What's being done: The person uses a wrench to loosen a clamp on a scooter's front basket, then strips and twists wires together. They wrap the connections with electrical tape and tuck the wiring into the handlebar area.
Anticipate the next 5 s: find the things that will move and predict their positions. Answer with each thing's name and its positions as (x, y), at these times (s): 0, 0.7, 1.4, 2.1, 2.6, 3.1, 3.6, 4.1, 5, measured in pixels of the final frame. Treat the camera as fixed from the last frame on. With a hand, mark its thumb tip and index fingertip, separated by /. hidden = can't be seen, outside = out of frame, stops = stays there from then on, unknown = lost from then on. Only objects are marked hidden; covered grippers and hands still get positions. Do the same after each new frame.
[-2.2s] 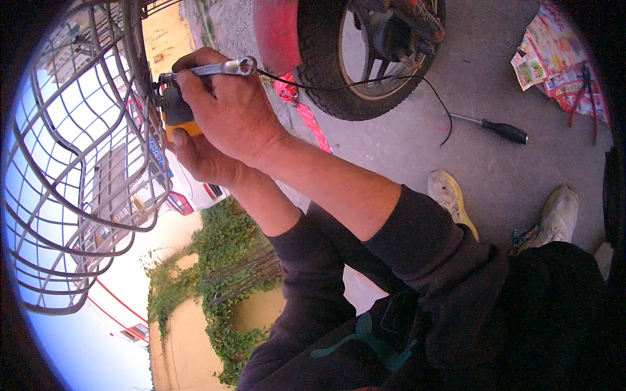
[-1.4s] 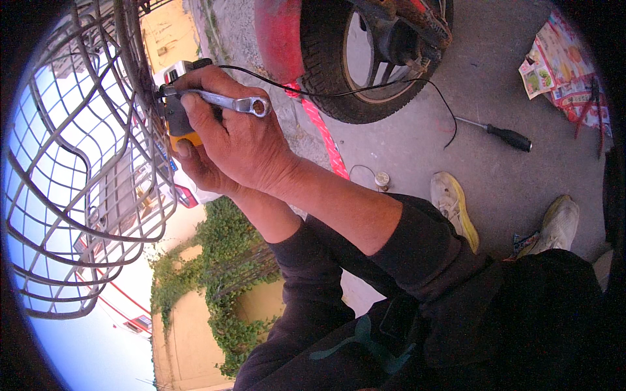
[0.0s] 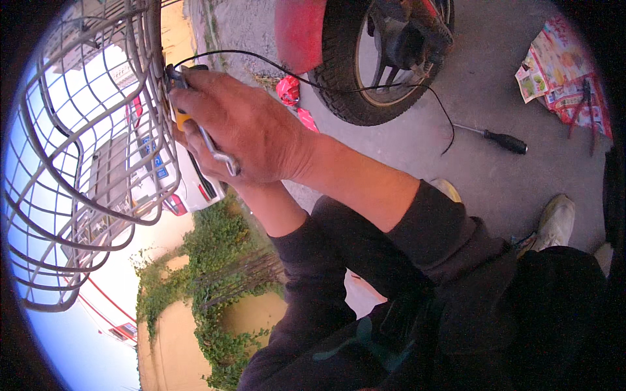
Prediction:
silver wrench: (205, 139) (187, 64) (198, 38) (237, 47) (214, 125) (194, 23) (214, 31) (235, 41) (217, 111)
yellow and black headlight: (182, 109) (205, 99) (205, 90) (190, 103) (179, 108) (193, 105) (207, 101) (200, 96) (181, 108)
left hand: (174, 137)/(170, 97) (178, 132)/(168, 98) (177, 118)/(164, 86) (177, 127)/(175, 92) (178, 130)/(167, 99) (183, 130)/(165, 105) (181, 130)/(163, 101) (185, 124)/(168, 98) (184, 134)/(172, 103)
right hand: (188, 131)/(173, 94) (170, 54)/(172, 57) (174, 26)/(187, 32) (196, 57)/(203, 57) (196, 111)/(185, 83) (179, 73)/(188, 61) (165, 49)/(168, 51) (202, 56)/(210, 56) (191, 106)/(183, 89)

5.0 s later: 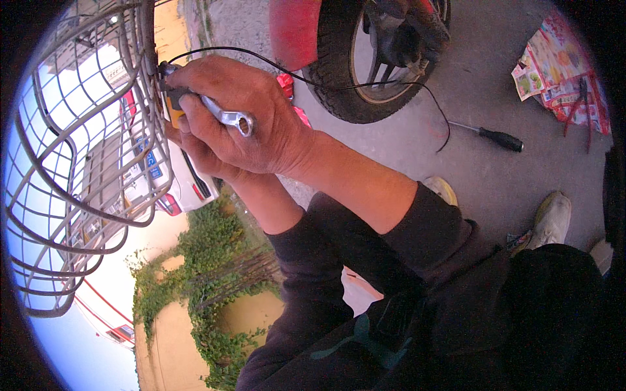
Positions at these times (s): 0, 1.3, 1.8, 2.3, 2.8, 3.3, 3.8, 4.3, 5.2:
silver wrench: (211, 107) hidden (252, 18) (233, 38) (239, 30) (233, 38) (235, 42) (217, 104) (285, 23)
yellow and black headlight: (175, 104) (215, 96) (218, 85) (198, 92) (199, 92) (196, 89) (191, 95) (187, 88) (216, 64)
left hand: (178, 130)/(166, 99) (199, 120)/(174, 105) (198, 102)/(169, 90) (191, 110)/(169, 80) (189, 110)/(166, 82) (183, 114)/(170, 87) (181, 118)/(169, 94) (198, 105)/(173, 87) (244, 76)/(195, 73)
right hand: (185, 101)/(178, 84) (188, 20)/(189, 34) (222, 23)/(222, 34) (205, 44)/(208, 48) (209, 37)/(214, 44) (200, 70)/(203, 56) (201, 53)/(207, 53) (199, 106)/(192, 87) (254, 37)/(245, 29)

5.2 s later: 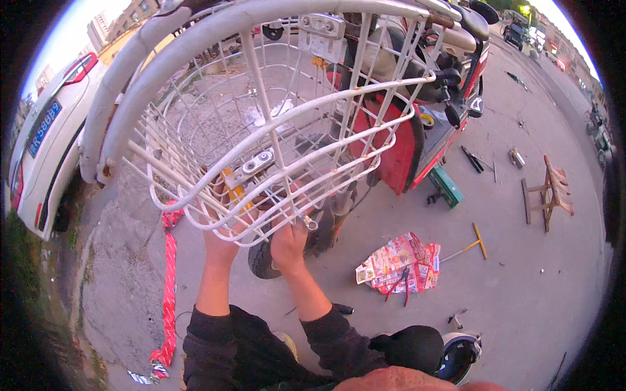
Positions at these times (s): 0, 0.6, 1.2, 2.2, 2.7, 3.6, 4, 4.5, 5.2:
silver wrench: (297, 210) (291, 211) (297, 205) (283, 172) (268, 174) hidden hidden hidden hidden
yellow and black headlight: (243, 190) (237, 193) (237, 188) (234, 197) (228, 192) (233, 201) (232, 201) (230, 201) (241, 198)
left hand: (254, 212)/(219, 175) (249, 208)/(219, 172) (259, 208)/(221, 172) (249, 209)/(214, 169) (251, 211)/(203, 169) (245, 211)/(207, 171) (239, 208)/(203, 173) (244, 212)/(201, 169) (254, 207)/(218, 165)
right hand: (281, 203)/(275, 193) (278, 207)/(274, 190) (285, 197)/(276, 192) (268, 164)/(270, 162) (262, 149)/(264, 143) (245, 147)/(250, 133) (242, 137)/(245, 126) (240, 123)/(241, 117) (283, 131)/(278, 129)

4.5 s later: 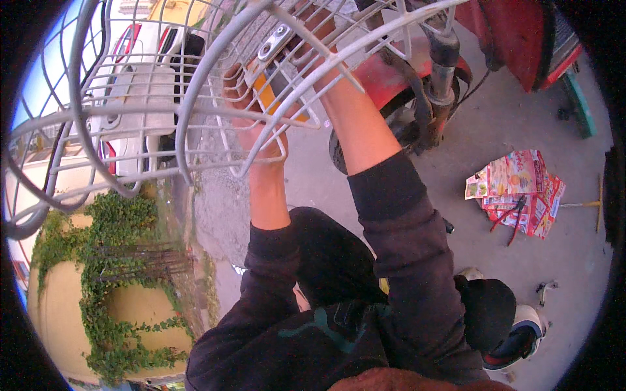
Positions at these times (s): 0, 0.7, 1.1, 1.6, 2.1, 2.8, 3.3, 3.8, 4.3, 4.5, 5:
silver wrench: hidden hidden hidden hidden (353, 61) (333, 79) (330, 91) (294, 122) (320, 91) (317, 103) (353, 87)
yellow and black headlight: (280, 96) (289, 92) (285, 94) (287, 93) (277, 99) (286, 100) (282, 95) (274, 88) (277, 92) (276, 86) (289, 84)
left hand: (295, 107)/(239, 70) (309, 99)/(254, 60) (307, 99)/(256, 61) (305, 94)/(255, 62) (275, 92)/(251, 64) (236, 106)/(247, 63) (233, 100)/(252, 61) (233, 99)/(248, 64) (252, 92)/(259, 60) (258, 92)/(266, 64) (260, 105)/(256, 74)
right hand: (278, 5)/outside outside (345, 2)/(336, 3) (356, 14)/(344, 17) (362, 50)/(336, 46) (323, 76)/(307, 68) (314, 90)/(304, 76) (280, 117)/(287, 100) (293, 100)/(302, 91) (305, 96)/(301, 85) (347, 87)/(350, 74)

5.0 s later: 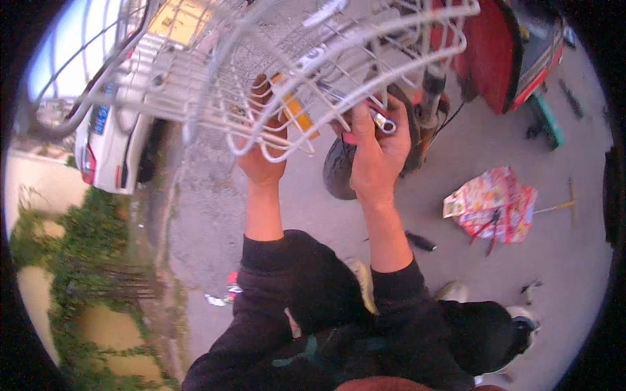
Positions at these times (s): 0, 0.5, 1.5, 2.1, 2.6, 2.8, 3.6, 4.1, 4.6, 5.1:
silver wrench: (360, 107) (366, 103) (377, 96) (367, 87) (365, 83) (387, 110) (441, 195) (456, 227) hidden hidden
yellow and black headlight: (295, 104) (311, 119) (292, 104) (296, 109) stops
thin black cable: (366, 214) (366, 214) (366, 214) (366, 214) (366, 214) (367, 209) (375, 188) (379, 175) (491, 71) (459, 108)
left hand: (265, 121)/(263, 93) (275, 98)/(276, 71) (284, 96)/(245, 63) (263, 105)/(243, 78) (263, 108)/(230, 76) (271, 111)/(241, 81) (244, 93)/(240, 80) (341, 129)/(325, 119) (411, 71)/(414, 66) (313, 104)/(318, 102)
right hand: (357, 106)/(357, 96) (401, 102)/(395, 86) (387, 90)/(387, 70) (400, 65)/(392, 53) (393, 52)/(384, 50) (383, 44)/(374, 40) (385, 67)/(377, 68) (437, 203)/(453, 208) (510, 67)/(480, 62) (532, 119)/(523, 104)

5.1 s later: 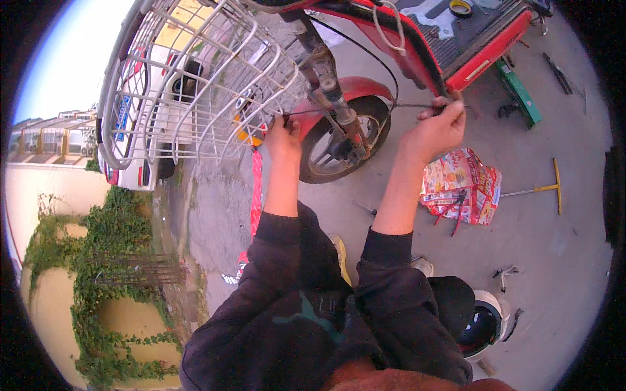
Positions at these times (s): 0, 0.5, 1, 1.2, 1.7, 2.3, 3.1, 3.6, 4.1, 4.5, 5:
thin black cable: (367, 107) (309, 86) hidden hidden hidden outside hidden outside hidden hidden hidden
left hand: (278, 113)/(283, 110) (303, 191)/(303, 171) (301, 96)/(303, 68) (313, 78)/(305, 68) (326, 74)/(316, 66) (321, 48)/(310, 22) (108, 27)/(114, 17) (291, 142)/(287, 134) (328, 185)/(334, 159) (266, 189)/(317, 195) outside
right hand: (458, 102)/(451, 88) (300, 104)/(304, 99) (270, 93)/(270, 74) (284, 81)/(284, 64) (289, 81)/(290, 68) (329, 39)/(318, 22) outside/(292, 2) outside/(313, 0) unknown

